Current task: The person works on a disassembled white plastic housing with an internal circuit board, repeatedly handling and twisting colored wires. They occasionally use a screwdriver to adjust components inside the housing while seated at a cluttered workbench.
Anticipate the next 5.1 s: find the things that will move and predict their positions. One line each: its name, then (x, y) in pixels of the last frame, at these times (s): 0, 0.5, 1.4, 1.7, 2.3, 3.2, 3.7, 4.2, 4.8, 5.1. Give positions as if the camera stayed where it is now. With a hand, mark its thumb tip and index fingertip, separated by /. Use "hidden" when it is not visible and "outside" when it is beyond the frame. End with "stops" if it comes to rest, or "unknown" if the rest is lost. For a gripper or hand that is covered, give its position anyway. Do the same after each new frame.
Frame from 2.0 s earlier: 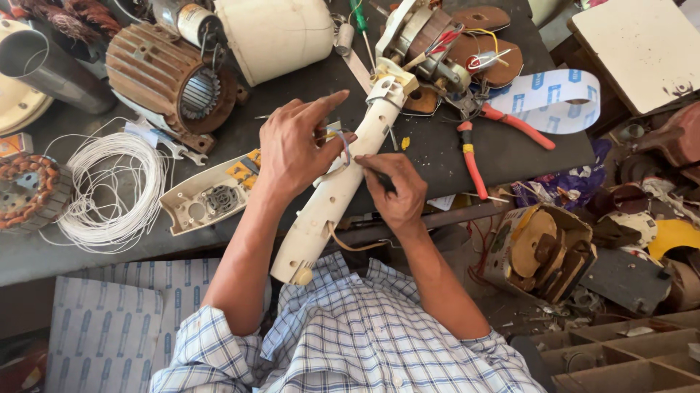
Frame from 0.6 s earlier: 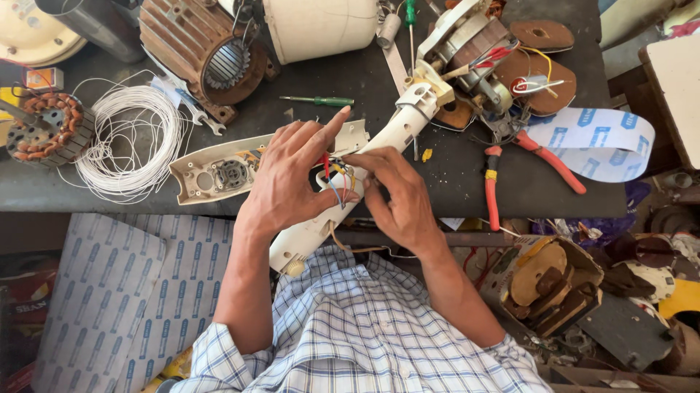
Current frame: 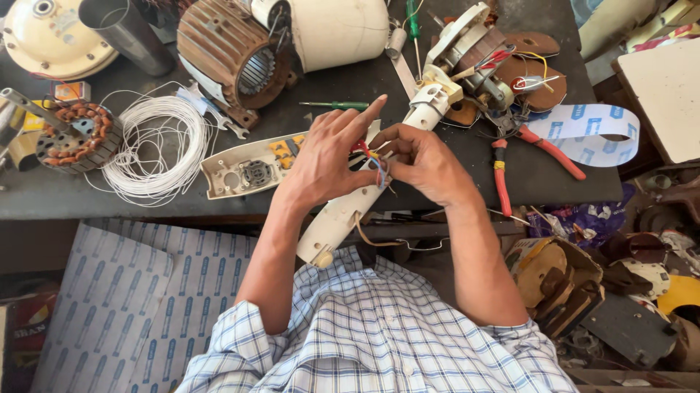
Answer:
circuit board, orange on one side and green on the other: (306, 146) (302, 149) (307, 138) (319, 131) (314, 143) (314, 138) stops
bundle of colored wires: (372, 162) (376, 155) (375, 139) (380, 141) (383, 135) (377, 138) (384, 135) stops
left hand: (379, 183)/(381, 93) (355, 152)/(374, 95) (357, 132)/(375, 80) (347, 138)/(368, 84) (353, 168)/(366, 91) (353, 147)/(362, 81) (354, 137)/(358, 82) (354, 124)/(364, 105) (349, 117)/(359, 115) (348, 108)/(358, 108)
right hand: (381, 166)/(373, 145) (384, 153)/(383, 145) (374, 154)/(386, 128) (380, 153)/(390, 130) (387, 149)/(390, 137) (389, 159)/(391, 133) (385, 147)/(389, 132) (393, 135)/(394, 129) (385, 147)/(391, 135) (386, 140)/(388, 134)

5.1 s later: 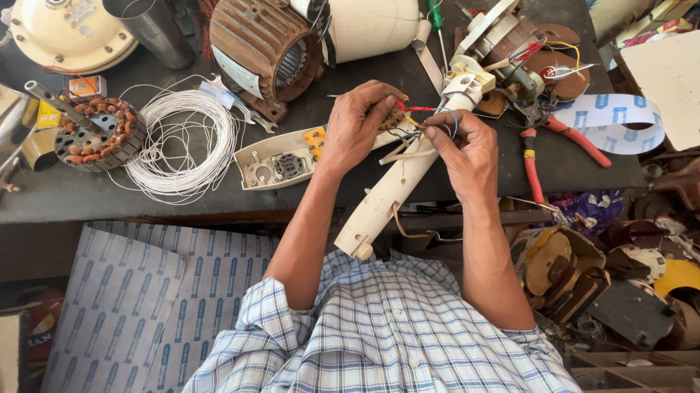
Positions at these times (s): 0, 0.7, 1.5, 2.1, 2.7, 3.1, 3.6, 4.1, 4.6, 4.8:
circuit board, orange on one side and green on the other: (354, 127) (353, 125) (356, 127) (359, 126) (361, 127) (362, 127) (362, 129) (358, 133) (357, 143) (357, 145)
bundle of colored wires: (430, 122) (430, 119) (426, 125) (422, 131) (421, 132) (422, 133) (417, 148) (420, 165) stops
left hand: (394, 96)/(401, 97) (399, 114)/(413, 77) (394, 104)/(386, 58) (387, 105)/(376, 56) (386, 107)/(375, 61) (382, 112)/(370, 66) (379, 138)/(367, 97) (383, 159)/(379, 124) (390, 179)/(393, 151) (389, 183)/(393, 155)
right hand: (427, 129)/(429, 123) (433, 126)/(439, 117) (430, 135)/(426, 129) (416, 147)/(411, 137) (424, 147)/(420, 139) (418, 125)/(421, 104) (404, 133)/(394, 110) (400, 151)/(402, 124) (402, 161)/(412, 129) (404, 162)/(412, 134)

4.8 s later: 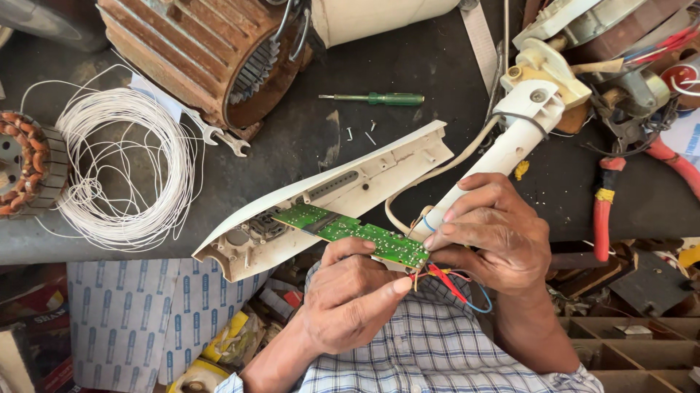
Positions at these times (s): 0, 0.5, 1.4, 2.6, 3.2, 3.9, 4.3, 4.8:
circuit board, orange on one side and green on the other: (352, 233) (363, 230) (358, 235) (360, 222) (364, 212) (392, 189) (398, 199) (397, 204)
bundle of colored wires: (453, 285) (465, 269) (479, 249) (480, 237) (493, 240) stops
left hand: (399, 285)/(408, 281) (404, 262)/(396, 239) (406, 229)/(408, 188) (402, 219)/(409, 169) (392, 209)/(382, 150) (393, 201)/(363, 134) (393, 212)/(361, 147) (393, 216)/(356, 149)
right hand: (425, 266)/(441, 228) (446, 227)/(456, 199) (538, 240)/(510, 211) (508, 266)/(533, 222) (523, 235)/(541, 208) (525, 239)/(534, 223) (529, 232)/(534, 221) (536, 234)/(544, 226)

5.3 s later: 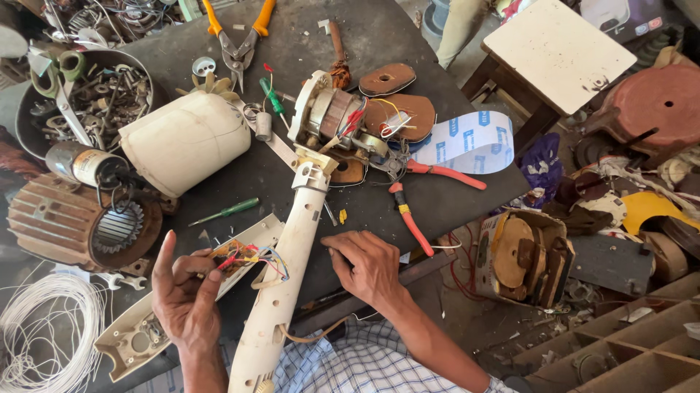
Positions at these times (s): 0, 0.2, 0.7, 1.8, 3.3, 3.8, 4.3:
left hand: (218, 269)/(168, 234) (218, 268)/(169, 233) (218, 265)/(174, 230) (223, 260)/(181, 223) (215, 266)/(177, 228) (214, 265)/(177, 227) (215, 263)/(182, 226)
right hand: (334, 248)/(328, 241) (334, 248)/(328, 241) (332, 244)/(327, 237) (345, 146)/(345, 140) (352, 158)/(352, 151) (355, 159)/(361, 141) (353, 164)/(359, 143)

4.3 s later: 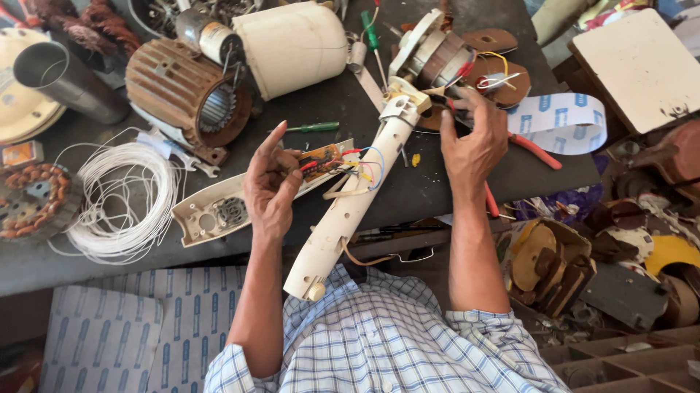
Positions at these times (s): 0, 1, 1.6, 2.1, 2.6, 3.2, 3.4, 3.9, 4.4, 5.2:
bundle of colored wires: (364, 165) (358, 178) (362, 180) (360, 176) (359, 172) stops
left hand: (297, 173)/(279, 127) (293, 177)/(279, 134) (294, 180)/(282, 135) (282, 173)/(263, 130) (275, 195)/(262, 154) (274, 164)/(268, 128) (278, 155)/(276, 122) (282, 156)/(278, 125) (297, 182)/(280, 131) (308, 177)/(281, 128)
right hand: (445, 113)/(463, 90) (380, 186)/(377, 177) (383, 188)/(372, 178) (374, 180)/(365, 169) (374, 176)/(367, 168) (375, 173)/(370, 166) (376, 175)/(370, 167) (379, 175)/(368, 168) (376, 174)/(367, 167) (380, 178)/(367, 169)

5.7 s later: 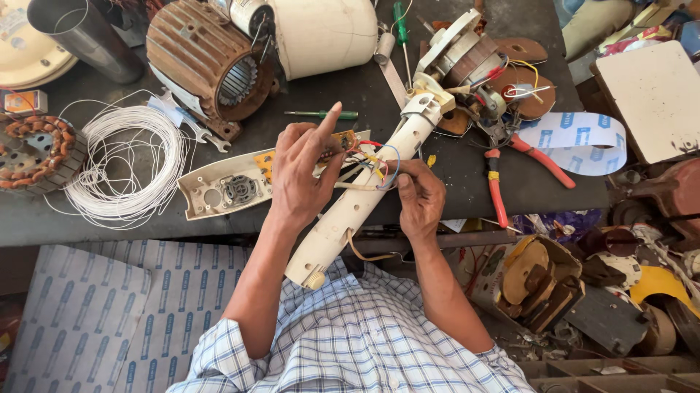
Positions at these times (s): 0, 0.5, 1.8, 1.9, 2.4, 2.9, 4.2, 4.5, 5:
left hand: (341, 154)/(336, 103) (337, 151)/(338, 98) (340, 156)/(312, 84) (340, 157)/(313, 86) (343, 156)/(314, 87) (351, 162)/(323, 95) (360, 141)/(316, 76) stops
right hand: (401, 178)/(388, 167) (398, 177)/(389, 165) (426, 183)/(411, 161) (401, 183)/(400, 171) (348, 155)/(356, 148) (354, 152)/(364, 142) (367, 132)/(380, 126) (372, 134)/(381, 127) (368, 138)/(379, 124)

